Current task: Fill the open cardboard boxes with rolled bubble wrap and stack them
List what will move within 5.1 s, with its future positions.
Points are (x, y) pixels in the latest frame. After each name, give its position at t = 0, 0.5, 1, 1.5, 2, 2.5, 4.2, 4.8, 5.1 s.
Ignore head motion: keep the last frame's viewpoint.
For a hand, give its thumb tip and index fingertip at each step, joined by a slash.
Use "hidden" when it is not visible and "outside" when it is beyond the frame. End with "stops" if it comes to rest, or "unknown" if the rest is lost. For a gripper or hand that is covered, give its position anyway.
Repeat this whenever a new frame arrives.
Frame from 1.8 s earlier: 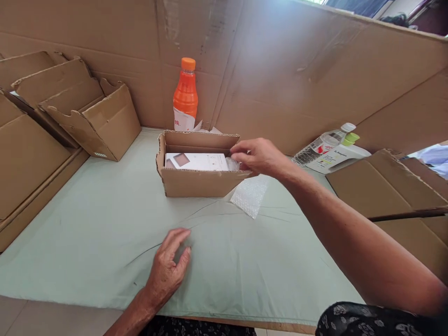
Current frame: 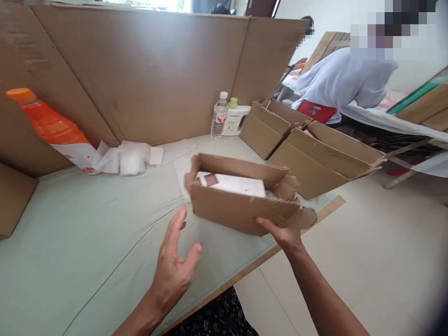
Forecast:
cardboard box holding a white carton: (242, 198) (261, 148) (256, 138) (236, 141) stops
cardboard box holding red snack packets: (14, 198) (14, 198) (14, 198) (14, 198) (14, 198) outside (133, 239) (119, 247) (91, 228)
bubble wrap sheet: (182, 177) (182, 177) (182, 177) (182, 177) (152, 202) (150, 184) (178, 183) stops
left hand: (194, 240)/(183, 209) (250, 177)/(243, 155) (247, 164)/(241, 147) (230, 193)/(229, 183) (160, 240)/(165, 224) outside (97, 300)/(83, 290) (95, 302)/(84, 301) (91, 271)/(77, 267)

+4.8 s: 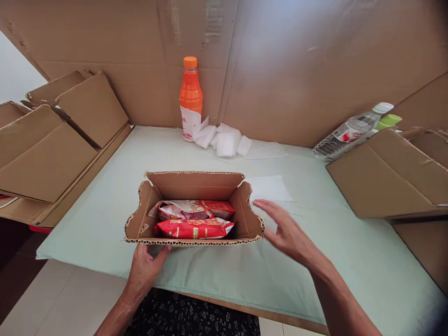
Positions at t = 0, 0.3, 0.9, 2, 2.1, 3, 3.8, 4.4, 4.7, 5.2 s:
cardboard box holding red snack packets: (195, 213) (192, 188) (197, 174) stops
bubble wrap sheet: (270, 189) (270, 189) (252, 194) (213, 240) (211, 239) (196, 265) (197, 258) (196, 248) (194, 252) (195, 252)
left hand: (169, 241)/(158, 233) (173, 217)/(164, 207) (178, 231)/(166, 211) (171, 233)/(171, 214) (176, 236)/(180, 220) (173, 279)/(181, 255) (162, 294)/(180, 286) (180, 266)/(181, 248) (179, 272)/(186, 259) (180, 268)/(187, 255)
right hand: (255, 223)/(250, 204) (221, 212)/(221, 194) (268, 186)/(269, 187) (256, 241)/(260, 223) (241, 243)/(237, 228) (217, 227)/(209, 225) (213, 307)/(195, 293) (203, 282)/(196, 275) (208, 276)/(202, 270) (203, 267)/(195, 260)

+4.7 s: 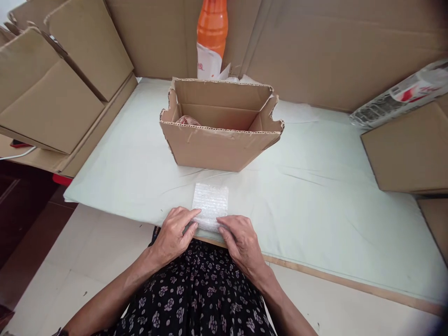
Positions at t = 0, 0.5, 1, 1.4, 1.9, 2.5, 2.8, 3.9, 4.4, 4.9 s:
cardboard box holding red snack packets: (219, 128) (219, 128) (219, 128) (219, 128) (219, 128) (219, 128) (219, 128) (253, 162) (315, 185) (372, 203)
bubble wrap sheet: (209, 207) (210, 207) (208, 203) (210, 211) (237, 93) (212, 121) (220, 117) (269, 155) (341, 185) hidden
left hand: (194, 221)/(201, 212) (196, 219)/(203, 208) (198, 198)/(199, 187) (202, 212)/(210, 196) (201, 190)/(207, 184) (201, 192)/(207, 186) (180, 179)/(177, 164) (218, 174)/(210, 162) (259, 194)/(247, 169) (267, 216)/(267, 208)
right hand: (222, 227)/(217, 222) (217, 220)/(209, 214) (217, 206)/(216, 197) (221, 215)/(217, 212) (260, 97)/(264, 106) (240, 124)/(239, 133) (329, 83)/(319, 83) (284, 216)/(316, 179) (335, 238)/(393, 211) unknown

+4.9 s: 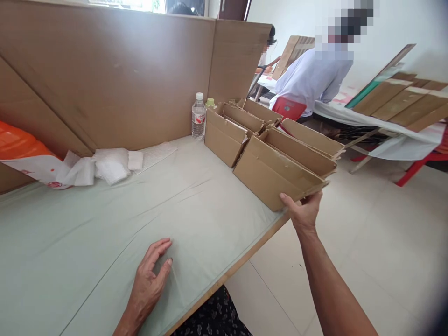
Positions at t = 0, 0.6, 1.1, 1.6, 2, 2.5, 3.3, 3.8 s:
cardboard box holding red snack packets: (213, 189) (246, 175) stops
cardboard box holding purple-edged tissue packs: hidden hidden hidden hidden outside (71, 253) (90, 205) (89, 205)
bubble wrap sheet: (158, 155) (158, 155) (158, 155) (158, 155) (158, 155) (158, 155) (156, 149) (170, 149)
left hand: (169, 256)/(172, 244) (162, 277)/(170, 257) unknown

